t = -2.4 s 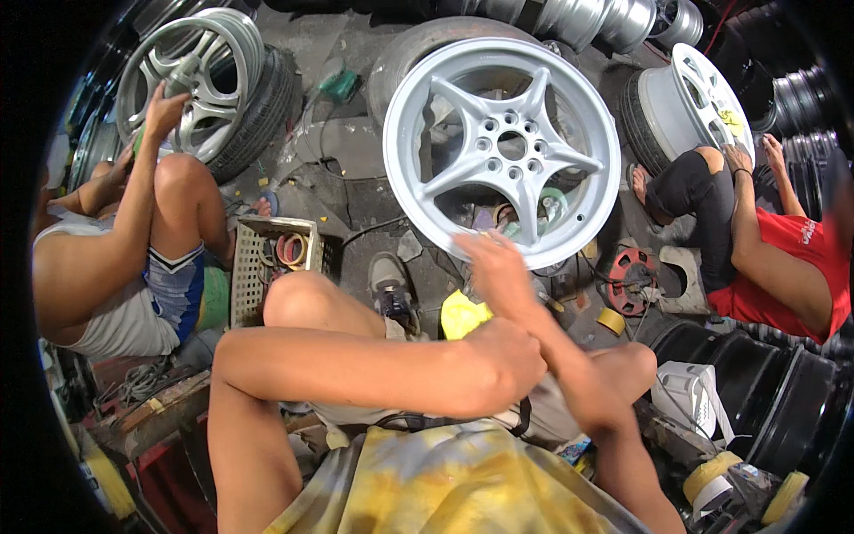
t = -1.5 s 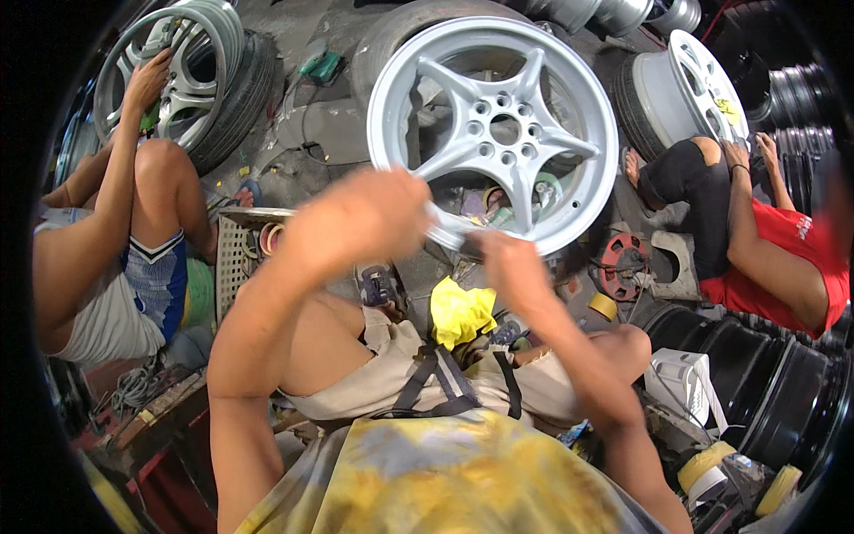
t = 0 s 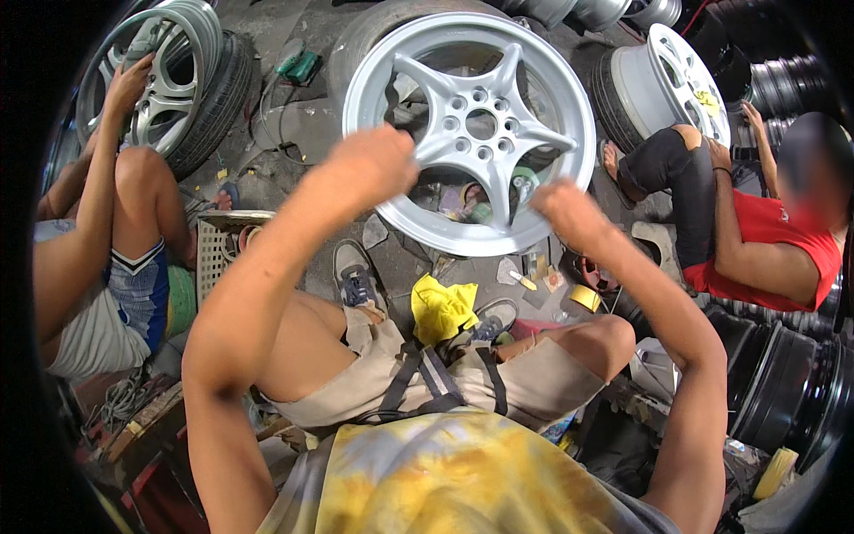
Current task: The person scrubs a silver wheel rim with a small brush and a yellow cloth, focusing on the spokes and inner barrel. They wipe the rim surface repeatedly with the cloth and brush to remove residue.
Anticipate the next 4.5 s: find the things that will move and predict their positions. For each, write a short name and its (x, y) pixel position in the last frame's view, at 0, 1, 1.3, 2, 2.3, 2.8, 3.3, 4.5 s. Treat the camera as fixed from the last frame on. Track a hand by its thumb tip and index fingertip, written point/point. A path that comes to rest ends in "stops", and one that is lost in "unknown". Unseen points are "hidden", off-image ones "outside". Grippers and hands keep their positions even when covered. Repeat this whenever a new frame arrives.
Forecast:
silver six-spoke wheel rim: (480, 124) (481, 120) (478, 125) (472, 124) (474, 124) (472, 127) (483, 132) (496, 138)
small beige sanding block: (538, 199) (363, 189) (466, 256) (427, 230) (396, 222) (527, 246) (597, 140) (480, 240)
left hand: (411, 168)/(390, 166) (363, 84)/(349, 114) (356, 89)/(343, 120) (431, 67)/(423, 57) (462, 82)/(441, 76) (478, 63)/(434, 82) (456, 96)/(421, 139) (394, 55)/(380, 70)
right hand: (553, 204)/(545, 205) (388, 231)/(369, 201) (475, 270)/(454, 252) (436, 244)/(429, 235) (422, 226)/(413, 216) (539, 243)/(529, 238) (608, 137)/(600, 140) (476, 248)/(464, 239)

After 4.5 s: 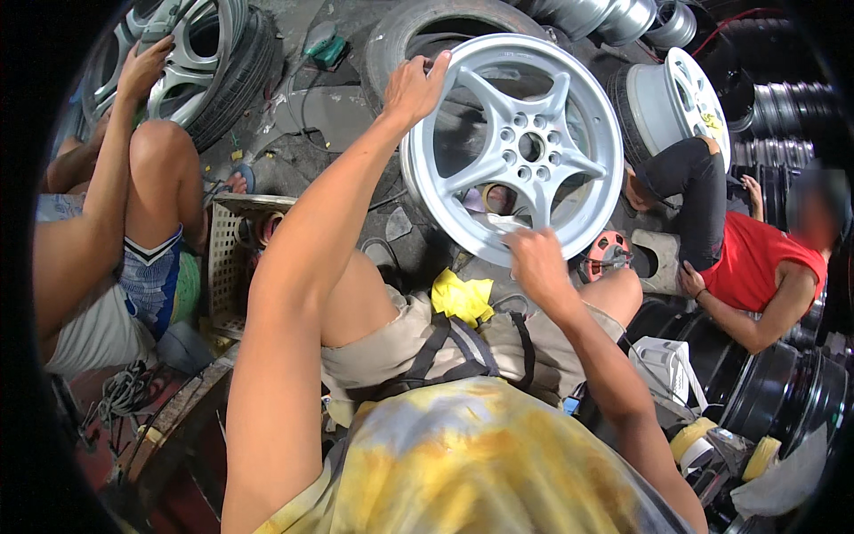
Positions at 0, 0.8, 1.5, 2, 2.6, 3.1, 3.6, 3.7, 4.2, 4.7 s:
small beige sanding block: (512, 240) (459, 240) (422, 192) (506, 251) (457, 230) (605, 179) (569, 253) (528, 268) (604, 124) (561, 285)
left hand: (447, 56)/(424, 67) (435, 79)/(413, 95) (408, 54)/(411, 88) (418, 104)/(394, 122) (456, 142)/(436, 134) (445, 255)/(442, 230) (473, 167)/(454, 159) (480, 151)/(461, 145) (475, 113)/(461, 106) (478, 51)/(472, 35)
right hand: (509, 247)/(497, 238) (469, 258)/(452, 230) (447, 220)/(429, 190) (510, 267)/(499, 247) (473, 235)/(464, 231) (593, 214)/(593, 211) (561, 276)/(563, 249) (529, 296)/(535, 269) (609, 152)/(606, 137) (565, 294)/(555, 279)

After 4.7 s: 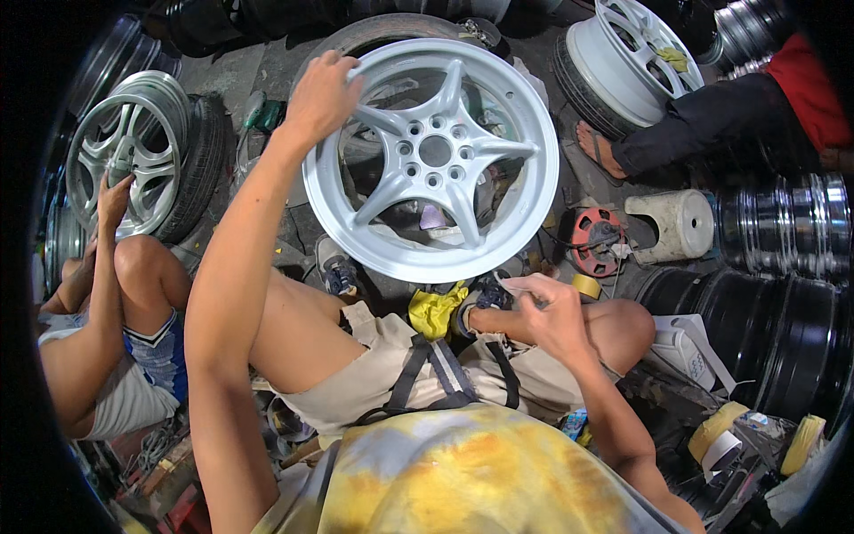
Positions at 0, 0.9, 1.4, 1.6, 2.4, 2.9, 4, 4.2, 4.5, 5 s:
silver six-spoke wheel rim: (436, 152) (455, 142) (443, 150) (448, 146) (445, 149) (436, 147) stops
small beige sanding block: (518, 287) (563, 146) (473, 267) (381, 232) (397, 235) (414, 250) hidden hidden hidden hidden
left hand: (358, 78)/(351, 64) (340, 86)/(331, 109) (334, 120)/(328, 146) (342, 113)/(329, 137) (338, 116)/(331, 134) (316, 142)/(317, 165) (442, 295)/(442, 284) (441, 301)/(443, 288) (434, 299)/(435, 293) (372, 262)/(366, 259)
right hand: (525, 295)/(510, 281) (572, 138)/(565, 143) (496, 272)/(486, 250) (408, 253)/(391, 237) (419, 247)/(409, 242) (433, 263)/(421, 256) (429, 227)/(435, 216) (427, 229)/(426, 219) (430, 238)/(432, 231) (424, 234)/(423, 224)

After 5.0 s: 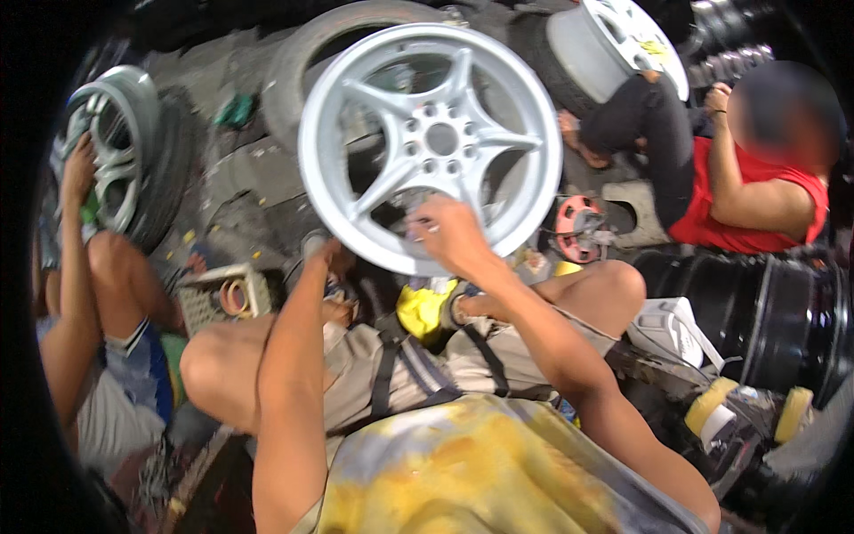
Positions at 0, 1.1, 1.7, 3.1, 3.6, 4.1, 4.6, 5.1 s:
silver six-spoke wheel rim: (440, 140) (453, 146) stops
purple sandpaper piece: (424, 224) (386, 259) (351, 225) (525, 182) (536, 177) (508, 232) (428, 255) (390, 238)
left hand: (360, 257)/(354, 254) (347, 81)/(350, 108) (346, 76)/(351, 101) (445, 404)/(439, 403) (423, 389)/(425, 389) (430, 365)/(421, 359) (328, 134)/(308, 147) (343, 143)/(334, 157)
right hand: (427, 229)/(425, 220) (402, 261)/(386, 249) (383, 241)/(368, 234) (538, 181)/(524, 171) (542, 182)/(537, 166) (504, 242)/(511, 233) (427, 258)/(440, 256) (385, 239)/(405, 241)

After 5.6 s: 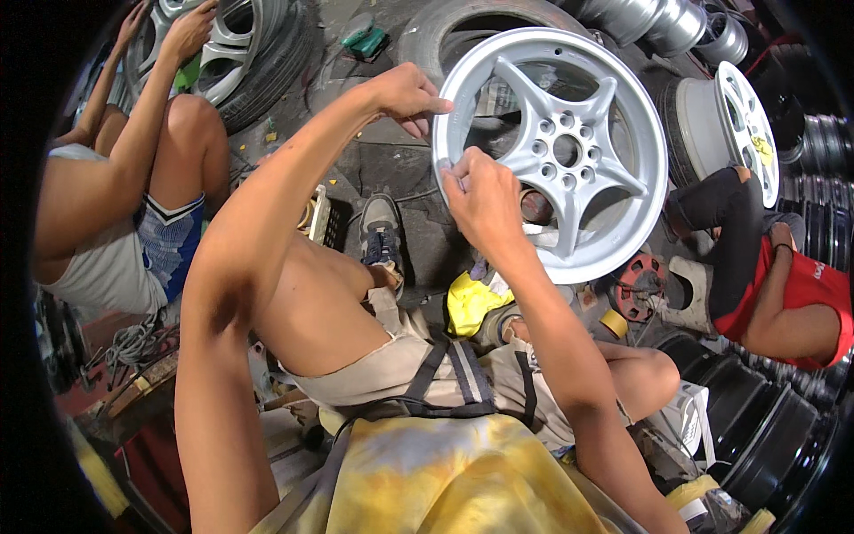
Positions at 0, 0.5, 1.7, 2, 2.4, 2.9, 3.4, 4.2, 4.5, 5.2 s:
purple sandpaper piece: (450, 170) (530, 251) (555, 229) (565, 241) (566, 243) (569, 248) (576, 239) (459, 203) (464, 203) (495, 230)
left hand: (454, 106)/(437, 119) (513, 217)/(514, 205) (554, 222)/(558, 212) (551, 249)/(548, 241) (564, 247)/(549, 236) (562, 239)/(565, 235) (564, 230)/(569, 212) (491, 55)/(481, 59) stops
right hand: (452, 180)/(469, 186) (542, 249)/(541, 245) (560, 251)/(566, 235) (572, 247)/(580, 238) (571, 244)/(565, 232) (586, 241)/(578, 235) (570, 234)/(568, 224) (457, 207)/(451, 197) (460, 213)/(455, 201) (478, 224)/(482, 221)

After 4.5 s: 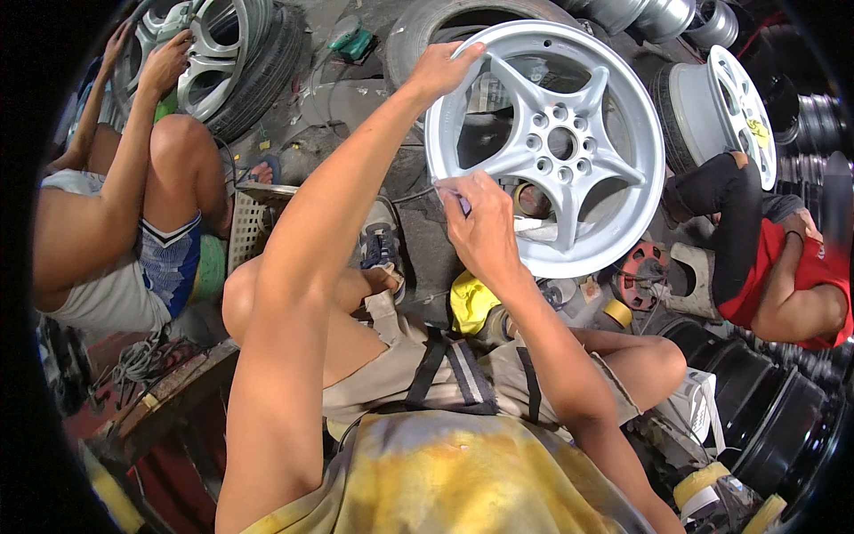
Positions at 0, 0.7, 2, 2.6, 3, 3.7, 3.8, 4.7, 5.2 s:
purple sandpaper piece: (460, 202) (494, 227) (451, 141) (516, 272) (508, 257) (480, 216) (535, 250) hidden hidden
left hand: (484, 50)/(477, 54) (486, 51)/(476, 52) (485, 48)/(477, 52) (480, 49)/(471, 52) (476, 49)/(468, 52) (475, 45)/(468, 53) (467, 42)/(459, 53) (431, 236)/(445, 191) (487, 282)/(489, 249)
right hand: (457, 212)/(451, 200) (476, 222)/(480, 219) (440, 155)/(457, 163) (508, 281)/(499, 260) (513, 270)/(501, 248) (506, 234)/(488, 221) (539, 257)/(522, 245) (494, 281)/(494, 275) (534, 315)/(533, 303)

